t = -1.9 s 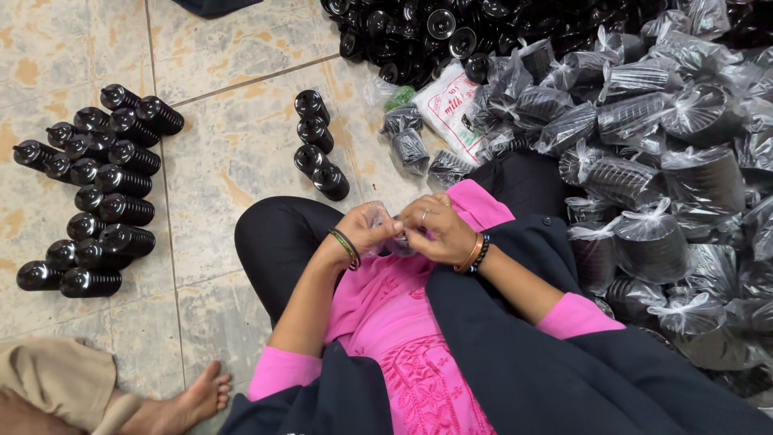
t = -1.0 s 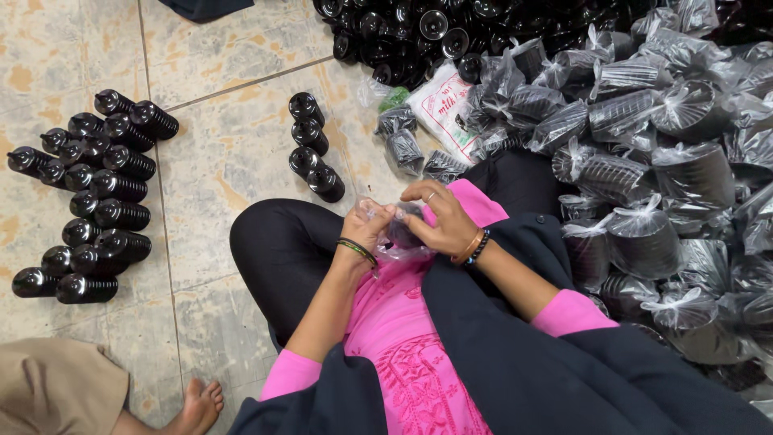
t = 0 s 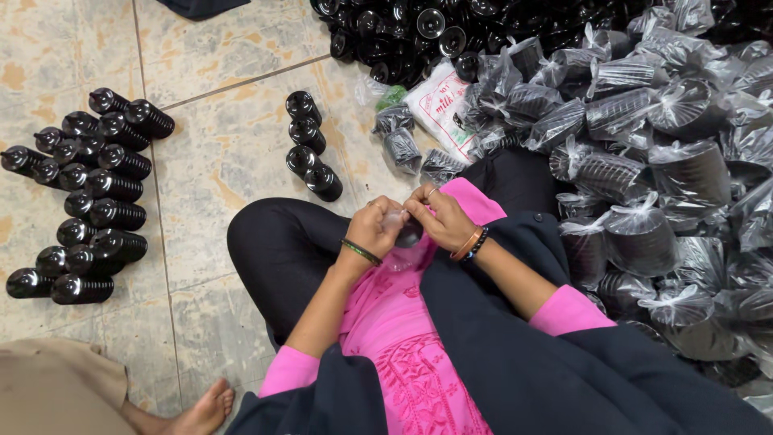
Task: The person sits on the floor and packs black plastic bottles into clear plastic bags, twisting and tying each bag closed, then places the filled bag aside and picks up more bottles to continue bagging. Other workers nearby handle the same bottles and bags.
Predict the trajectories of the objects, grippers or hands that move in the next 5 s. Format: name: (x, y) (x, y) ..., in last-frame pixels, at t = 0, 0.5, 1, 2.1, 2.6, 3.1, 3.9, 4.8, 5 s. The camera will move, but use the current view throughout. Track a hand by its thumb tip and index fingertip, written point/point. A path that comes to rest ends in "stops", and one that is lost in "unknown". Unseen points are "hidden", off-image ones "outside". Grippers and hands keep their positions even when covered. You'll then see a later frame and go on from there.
bagged black ribbed stack: (407, 230) (400, 228) (406, 226) (645, 177) hidden hidden hidden hidden hidden
black ribbed plastic stack: (322, 182) (322, 182) (322, 182) (322, 182) (322, 182) (330, 183) (372, 172) stops
left hand: (405, 215)/(395, 216) (396, 217)/(389, 219) (397, 218)/(391, 219) (407, 305)/(439, 319) outside (396, 406)/(451, 416) (346, 175)/(360, 170) (351, 179)/(361, 181) (368, 189)/(370, 187)
right hand: (408, 207)/(410, 202) (406, 224)/(408, 219) (408, 218)/(410, 214) (705, 106)/(700, 103) (485, 177)/(491, 168) (336, 198)/(349, 173) (387, 195)/(384, 190) (380, 201)/(378, 192) (389, 187)/(388, 191)

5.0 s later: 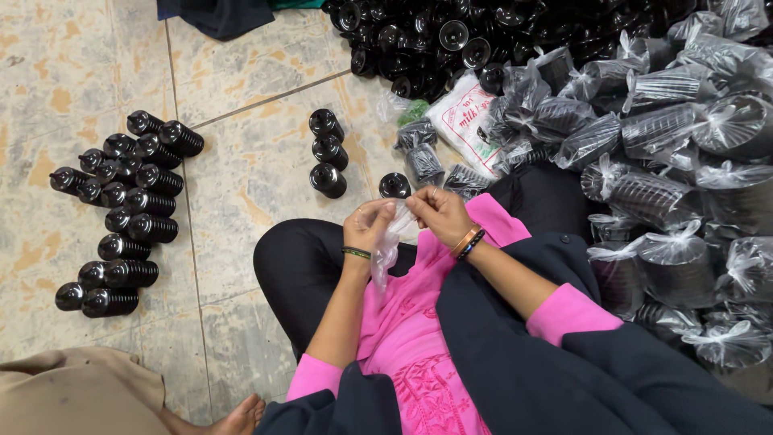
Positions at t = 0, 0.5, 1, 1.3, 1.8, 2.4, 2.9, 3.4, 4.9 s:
black ribbed plastic stack: (394, 187) (394, 187) (394, 187) (394, 187) (398, 192) (390, 212) (403, 219) (434, 240) (413, 248)
clear plastic bag: (390, 236) (432, 267) (429, 293) (394, 206) (390, 197) (389, 220) (406, 213) (433, 225) (418, 228)
left hand: (390, 205)/(392, 202) (392, 233)/(399, 242) (370, 283)/(372, 289) (380, 186)/(379, 189) (381, 205)/(379, 210) (383, 169)/(393, 176) (399, 178)/(394, 188) (427, 212)/(417, 212) (411, 213)/(401, 217)
right hand: (411, 202)/(410, 205) (423, 207)/(424, 219) (441, 269)/(439, 269) (411, 177)/(415, 182) (406, 189)/(411, 194) (412, 178)/(408, 180) (429, 211)/(428, 209) (431, 191)/(428, 190) (421, 218)/(415, 206)

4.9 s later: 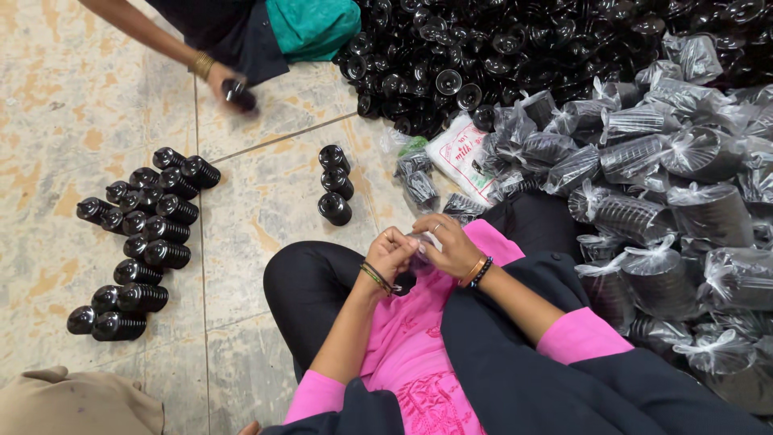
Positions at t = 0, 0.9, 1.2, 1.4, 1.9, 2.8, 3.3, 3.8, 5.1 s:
black ribbed plastic stack: (413, 263) (413, 225) (434, 257) (424, 242) (423, 249) (414, 229) (684, 188) hidden hidden
clear plastic bag: (419, 254) (413, 225) (436, 259) (424, 243) (422, 248) (414, 230) (699, 187) hidden hidden
left hand: (412, 240)/(403, 244) (406, 219)/(404, 228) (427, 238)/(418, 242) (422, 227)/(415, 230) (415, 233)/(407, 234) (402, 228)/(395, 234) (417, 219)/(406, 218) (415, 231)/(403, 231) (432, 204)/(412, 169)
right hand: (421, 244)/(416, 233) (430, 237)/(434, 232) (432, 228)/(434, 227) (429, 234)/(425, 224) (424, 244)/(423, 238) (427, 226)/(431, 224) (745, 154)/(718, 151) (651, 165)/(655, 150) unknown

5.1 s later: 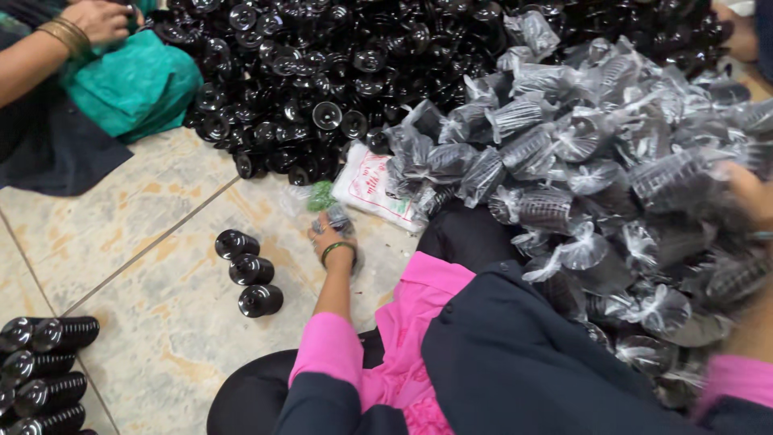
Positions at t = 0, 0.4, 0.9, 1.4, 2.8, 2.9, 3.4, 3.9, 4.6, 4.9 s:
bunch of clear plastic bags: hidden hidden hidden hidden hidden hidden hidden (351, 201) (322, 296) (336, 296)
pair of bagged black stacks: (335, 225) (392, 217) (707, 313) hidden hidden hidden hidden hidden hidden hidden
left hand: (355, 233)/(319, 206) (392, 214)/(348, 185) (666, 341)/(714, 310) (323, 267)/(309, 260) (346, 279)/(339, 282) (346, 278)/(339, 281) (349, 270)/(343, 274) (382, 267)/(374, 236) (305, 279)/(311, 287) (322, 297)/(318, 293)

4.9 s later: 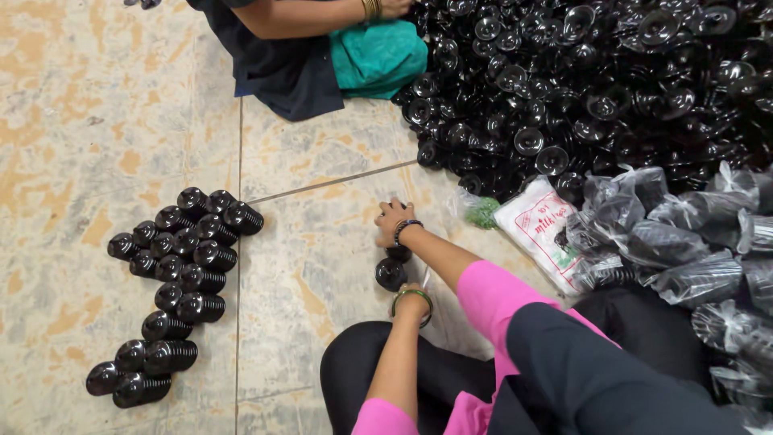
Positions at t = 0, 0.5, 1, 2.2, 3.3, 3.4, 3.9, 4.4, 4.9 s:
black ribbed plastic stack: (397, 248) (459, 286) hidden hidden (466, 289) stops
black ribbed plastic stack: (394, 221) (456, 256) (461, 260) stops
bunch of clear plastic bags: (437, 308) (423, 280) (473, 300) (473, 320) (476, 341) (468, 329) (468, 328) (469, 331) (478, 368)
left hand: (427, 302)/(422, 296) (418, 250)/(430, 260) (459, 286)/(467, 279) (439, 291)/(453, 296) (461, 303)/(456, 293) (461, 304)/(453, 294) (453, 298)/(454, 297) (453, 297)/(452, 305) (445, 320)/(456, 336)
right hand: (376, 247)/(375, 223) (441, 254)/(446, 234) (472, 269)/(465, 268) (483, 283)/(480, 290) (477, 294)/(477, 292) (474, 297)/(473, 295) (472, 293)/(468, 291) (475, 295)/(470, 296) (490, 301)/(486, 304)

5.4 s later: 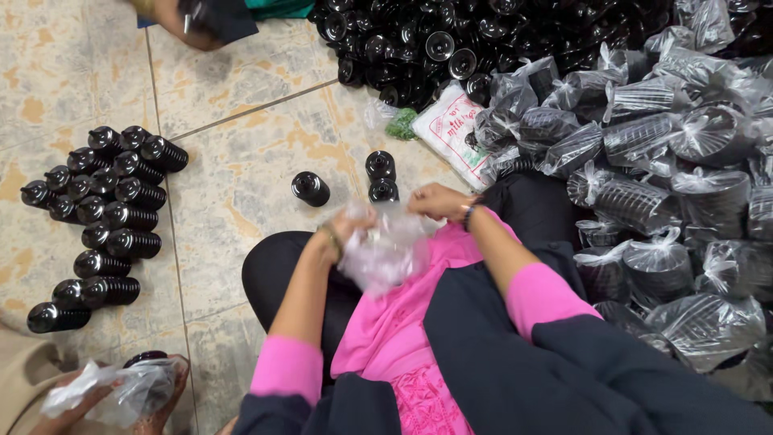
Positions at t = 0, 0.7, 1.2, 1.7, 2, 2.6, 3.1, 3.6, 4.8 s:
black ribbed plastic stack: (383, 193) (391, 207) (400, 239) (394, 244) (416, 251) (399, 249) (411, 261) (404, 238) (387, 232)
bunch of clear plastic bags: (384, 248) (389, 225) (380, 243) (388, 266) (394, 259) (383, 258) (387, 256) (397, 262) (383, 245)
left hand: (378, 222)/(379, 217) (373, 197)/(371, 203) (367, 208)/(370, 211) (384, 198)/(389, 206) (398, 227)/(396, 227) (387, 220)/(379, 225) (392, 230)/(385, 225) (385, 214)/(381, 215) (387, 225)/(380, 227)
right hand: (406, 207)/(409, 211) (392, 211)/(398, 208) (415, 200)/(417, 199) (400, 232)/(401, 227) (403, 212)/(403, 211) (399, 228)/(402, 226) (400, 224)/(401, 225) (403, 223)/(401, 207) (396, 224)/(396, 225)

